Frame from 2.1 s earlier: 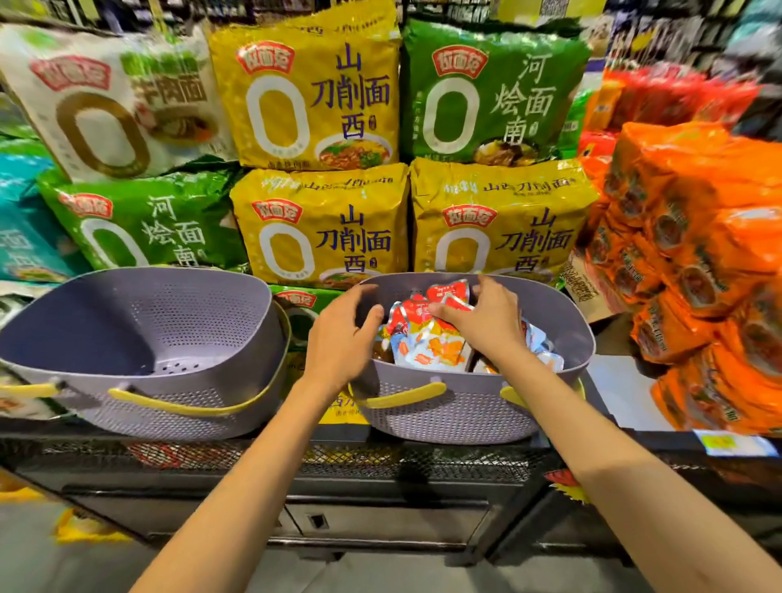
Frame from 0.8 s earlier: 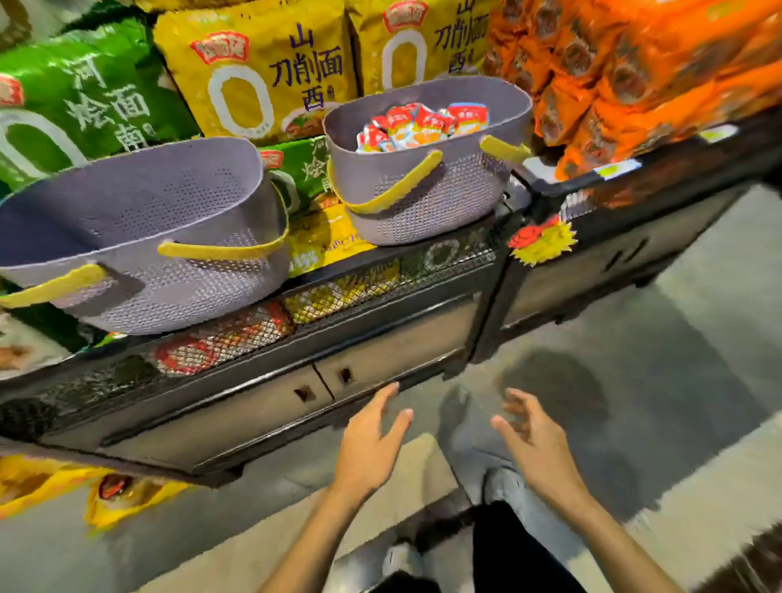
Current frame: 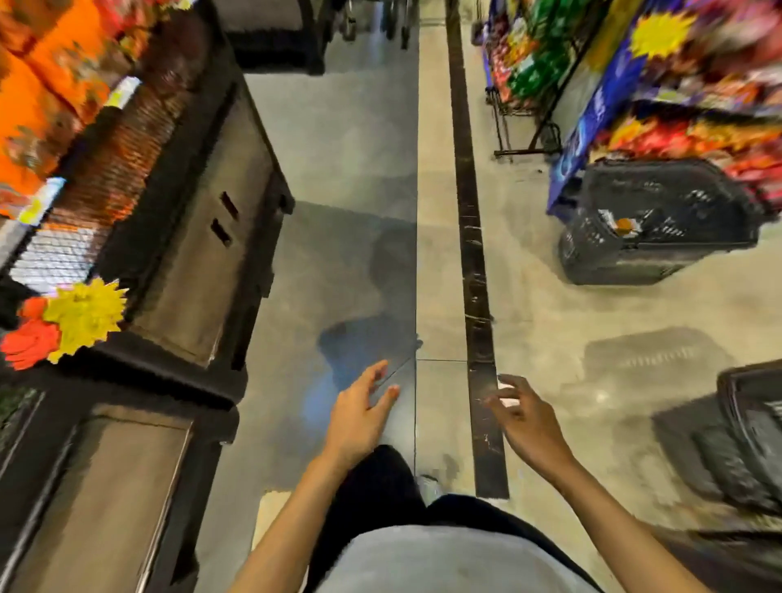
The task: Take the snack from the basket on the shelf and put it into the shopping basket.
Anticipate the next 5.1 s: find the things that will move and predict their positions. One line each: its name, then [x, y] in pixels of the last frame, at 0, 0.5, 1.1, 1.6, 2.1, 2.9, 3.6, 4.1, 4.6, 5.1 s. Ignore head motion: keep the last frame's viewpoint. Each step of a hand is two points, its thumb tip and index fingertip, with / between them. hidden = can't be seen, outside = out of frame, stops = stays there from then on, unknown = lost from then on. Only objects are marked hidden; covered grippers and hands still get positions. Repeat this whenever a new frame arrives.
bunch of orange snack packets: hidden [596, 219] [596, 219] [596, 219] [596, 219] [597, 226] [595, 226] [600, 216] [669, 155] [694, 83]
bunch of orange snack packets: hidden [606, 233] [606, 233] [606, 233] [606, 233] [591, 243] [592, 243] [596, 239] [686, 185] [691, 112]
left hand: [398, 381]/[389, 357] [481, 241]/[475, 234] [633, 140]/[630, 141] [681, 125]/[679, 129] [629, 194]/[626, 198] [597, 230]/[602, 214] [598, 230]/[595, 219] [606, 220]/[601, 208] [676, 157]/[672, 156] [702, 84]/[703, 94]
right hand: [489, 390]/[496, 372] [566, 249]/[575, 245] [683, 176]/[693, 186] [726, 146]/[730, 161] [634, 213]/[630, 225] [595, 238]/[588, 246] [594, 241]/[590, 241] [600, 235]/[597, 238] [690, 181]/[694, 186] [696, 111]/[705, 112]

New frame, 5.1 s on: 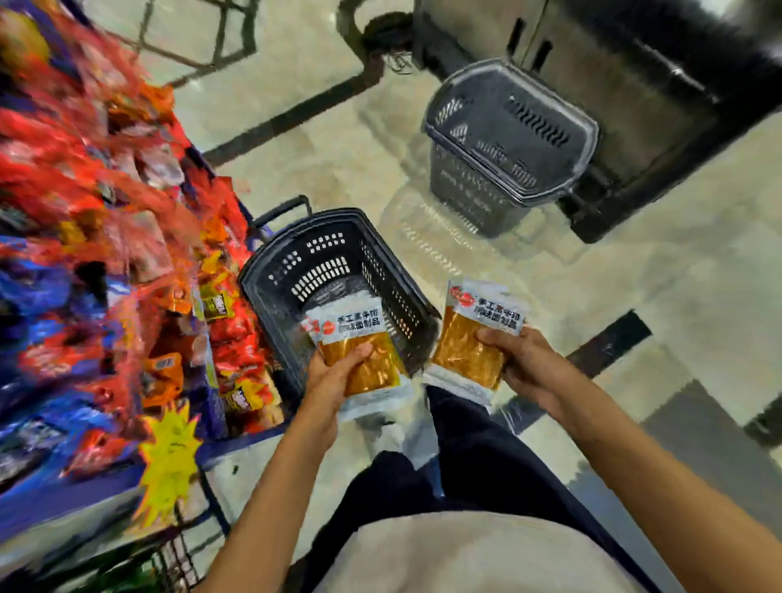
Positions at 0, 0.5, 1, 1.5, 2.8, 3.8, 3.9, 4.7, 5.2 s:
bunch of orange snack packets: [360, 357] [618, 377] outside outside hidden outside outside hidden hidden
bunch of orange snack packets: [474, 344] [720, 507] outside outside hidden outside outside hidden hidden
left hand: [367, 346]/[347, 334] [670, 387]/[650, 360] outside outside unknown
right hand: [474, 337]/[469, 324] [746, 515]/[729, 481] outside outside unknown

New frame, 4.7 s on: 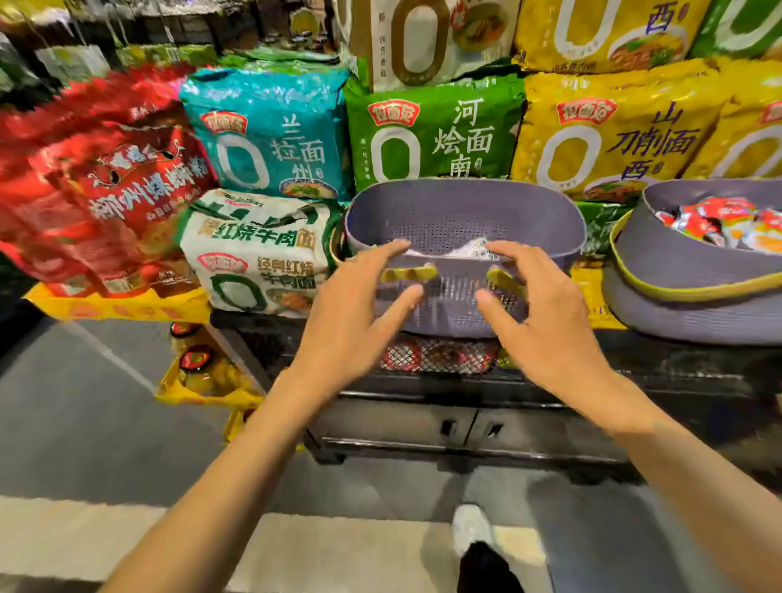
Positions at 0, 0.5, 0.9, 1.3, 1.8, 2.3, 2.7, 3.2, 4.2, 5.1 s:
left hand: [420, 298]/[410, 255] outside/[481, 571] outside outside unknown
right hand: [474, 302]/[481, 256] outside outside unknown

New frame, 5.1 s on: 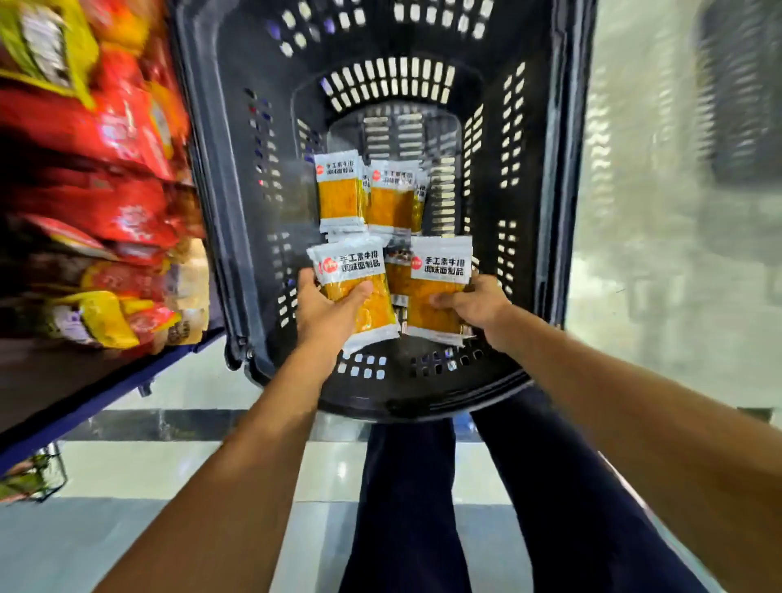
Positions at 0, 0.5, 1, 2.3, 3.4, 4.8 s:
bunch of orange snack packets: [356, 293] outside hidden hidden outside outside
bunch of orange snack packets: [437, 290] hidden hidden hidden outside outside
left hand: [370, 280]/[337, 271] [429, 544]/[275, 357] unknown

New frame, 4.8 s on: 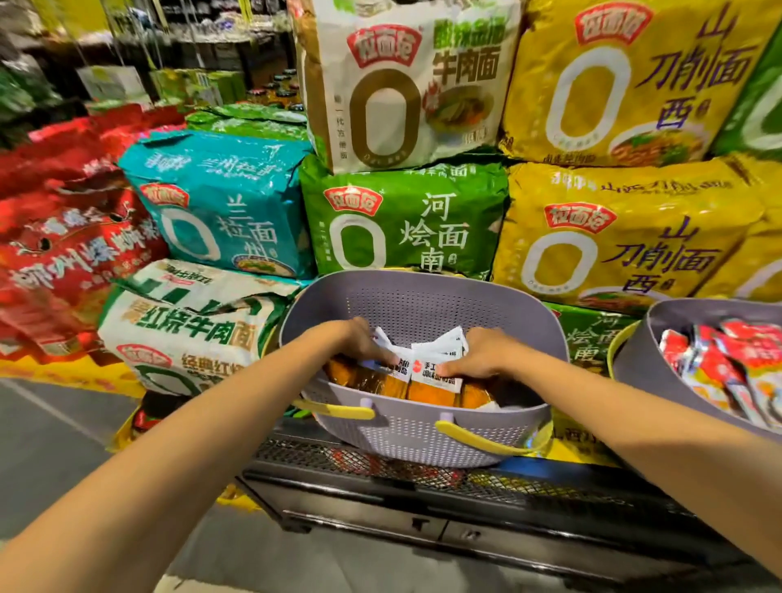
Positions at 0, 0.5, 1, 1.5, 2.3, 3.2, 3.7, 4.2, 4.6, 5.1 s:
left hand: [401, 359]/[365, 334] [402, 319]/[384, 283] outside/[345, 586] outside unknown
right hand: [432, 367]/[456, 347] [434, 331]/[455, 289] outside outside unknown

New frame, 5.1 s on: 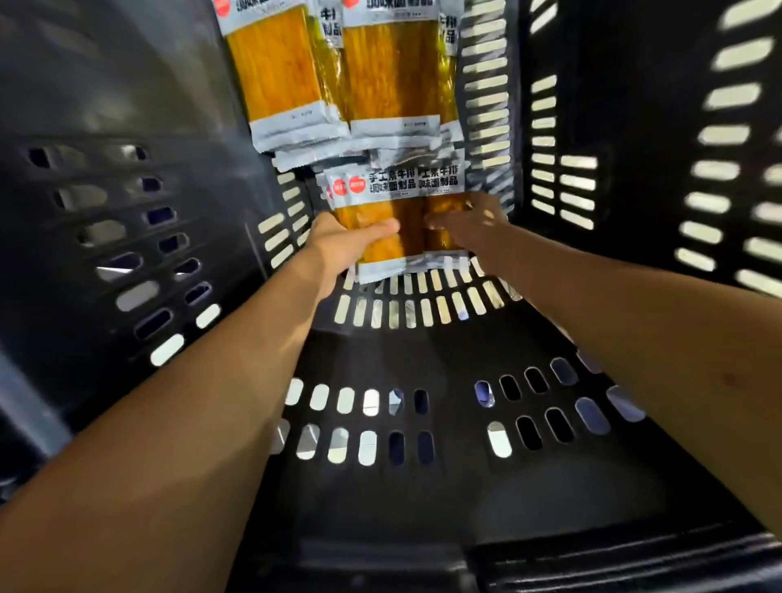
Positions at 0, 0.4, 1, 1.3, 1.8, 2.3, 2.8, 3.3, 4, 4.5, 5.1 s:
bunch of orange snack packets: [437, 214] [455, 220] hidden hidden hidden hidden hidden hidden hidden hidden hidden
left hand: [394, 222]/[351, 226] [414, 224]/[370, 233] unknown
right hand: [422, 221]/[450, 204] [438, 232]/[462, 216] unknown

